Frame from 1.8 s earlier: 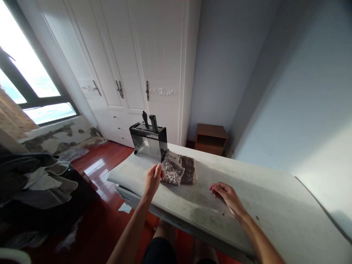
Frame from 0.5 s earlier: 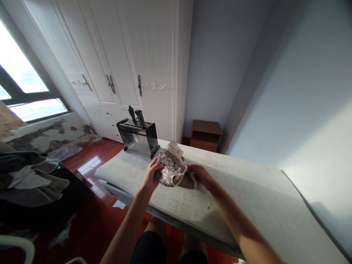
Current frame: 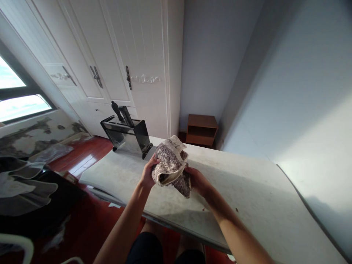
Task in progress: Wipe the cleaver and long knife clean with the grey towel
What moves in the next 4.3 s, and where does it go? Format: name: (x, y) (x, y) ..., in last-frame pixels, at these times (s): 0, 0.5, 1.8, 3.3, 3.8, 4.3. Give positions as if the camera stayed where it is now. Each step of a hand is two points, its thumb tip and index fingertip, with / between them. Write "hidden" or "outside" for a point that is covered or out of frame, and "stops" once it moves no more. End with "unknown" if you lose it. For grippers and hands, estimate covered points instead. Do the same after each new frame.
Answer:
grey patterned towel: (172, 166) (175, 157) (179, 161) (188, 168) stops
cleaver with black handle: (129, 122) (129, 122) (129, 122) (129, 122) (129, 123) (123, 116)
left hand: (160, 161)/(161, 152) (163, 153)/(166, 142) (178, 170)/(171, 158) (133, 112)/(125, 106) (135, 116)/(131, 113) unknown
right hand: (183, 168)/(179, 169) (191, 161)/(184, 159) (189, 164)/(186, 158) (191, 163)/(188, 164) stops

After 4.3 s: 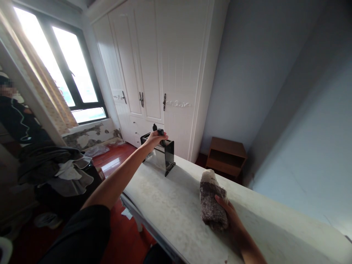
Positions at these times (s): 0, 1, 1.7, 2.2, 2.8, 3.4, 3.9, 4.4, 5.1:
grey patterned towel: (213, 200) (212, 200) (215, 195) (223, 201) (231, 206) (234, 199) (244, 196) (228, 193) (239, 200)
cleaver with black handle: (161, 136) (155, 122) (203, 150) (214, 181) (220, 189) (217, 183) (217, 177) (214, 172) (208, 169)
right hand: (216, 196)/(212, 195) (216, 196)/(212, 194) (222, 194)/(214, 191) (233, 192)/(222, 187) (241, 193)/(234, 188) (241, 193)/(234, 188) (246, 197)/(252, 191) (240, 194)/(241, 189) (259, 193)/(257, 195)

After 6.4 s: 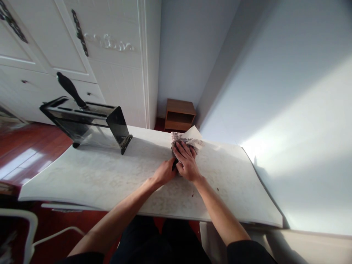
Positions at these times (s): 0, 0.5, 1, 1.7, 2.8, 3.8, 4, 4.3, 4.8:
grey patterned towel: (184, 143) (192, 147) (193, 149) (205, 154) (203, 153) (192, 156) (188, 158) (185, 156) (184, 155)
cleaver with black handle: (187, 138) (183, 151) (186, 153) (188, 153) (188, 154) (186, 148) (184, 144) (182, 141) (179, 138)
left hand: (176, 167)/(179, 163) (178, 170)/(177, 170) (178, 172)/(175, 173) (180, 172)/(175, 172) (180, 172)/(174, 173) (180, 168)/(176, 169) (180, 166)/(177, 165) (177, 164)/(176, 160) (174, 161)/(173, 161)
right hand: (180, 162)/(173, 147) (191, 154)/(192, 141) (202, 151)/(206, 140) (217, 151)/(217, 146) (213, 147)/(211, 144) (201, 149)/(199, 145) (193, 151)/(191, 148) (185, 157)/(183, 156) (183, 164)/(175, 160)

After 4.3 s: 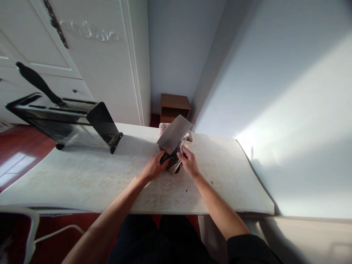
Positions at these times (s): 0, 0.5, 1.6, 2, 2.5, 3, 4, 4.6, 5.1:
left hand: (170, 160)/(169, 157) (166, 158)/(166, 157) (167, 162)/(167, 154) (167, 162)/(169, 156) (168, 160)/(168, 160) (167, 160)/(168, 154) (170, 159)/(169, 158) (168, 158)/(168, 161) (165, 153)/(165, 166)
right hand: (177, 153)/(175, 152) (176, 160)/(168, 156) (173, 158)/(167, 154) (174, 158)/(168, 155) (175, 158)/(170, 156) (174, 156)/(171, 154) (175, 154)/(173, 153) (172, 158)/(172, 157) (171, 160)/(171, 161)

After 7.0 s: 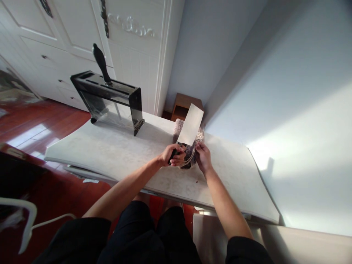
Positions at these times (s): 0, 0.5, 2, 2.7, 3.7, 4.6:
grey patterned towel: hidden (185, 140) (186, 141) (193, 151) (195, 149) (201, 150)
cleaver with black handle: (189, 128) (200, 136) (210, 142) (198, 131) (197, 132) (198, 143)
left hand: (182, 151)/(178, 152) (187, 151)/(184, 153) (189, 145)/(184, 160) (185, 139)/(184, 153) (187, 138)/(184, 151) (188, 143)/(180, 154)

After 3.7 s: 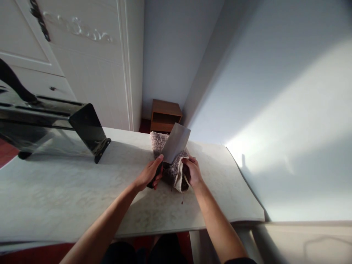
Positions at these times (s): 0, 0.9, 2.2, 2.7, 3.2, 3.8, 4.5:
grey patterned towel: (175, 165) (183, 162) (184, 152) (187, 158) (187, 156) (182, 157) (180, 152)
cleaver with black handle: (174, 146) (177, 159) (174, 167) (173, 159) (170, 150) (174, 144) (172, 154)
left hand: (163, 156)/(162, 171) (166, 162)/(159, 176) (160, 165)/(154, 178) (160, 161)/(155, 175) (159, 157)/(156, 167) (156, 156)/(156, 175) (160, 159)/(160, 171)
right hand: (181, 160)/(182, 159) (196, 153)/(193, 152) (193, 153)/(194, 146) (193, 154)/(194, 149) (199, 153)/(197, 152) (169, 169)/(163, 159) (181, 151)/(177, 141)

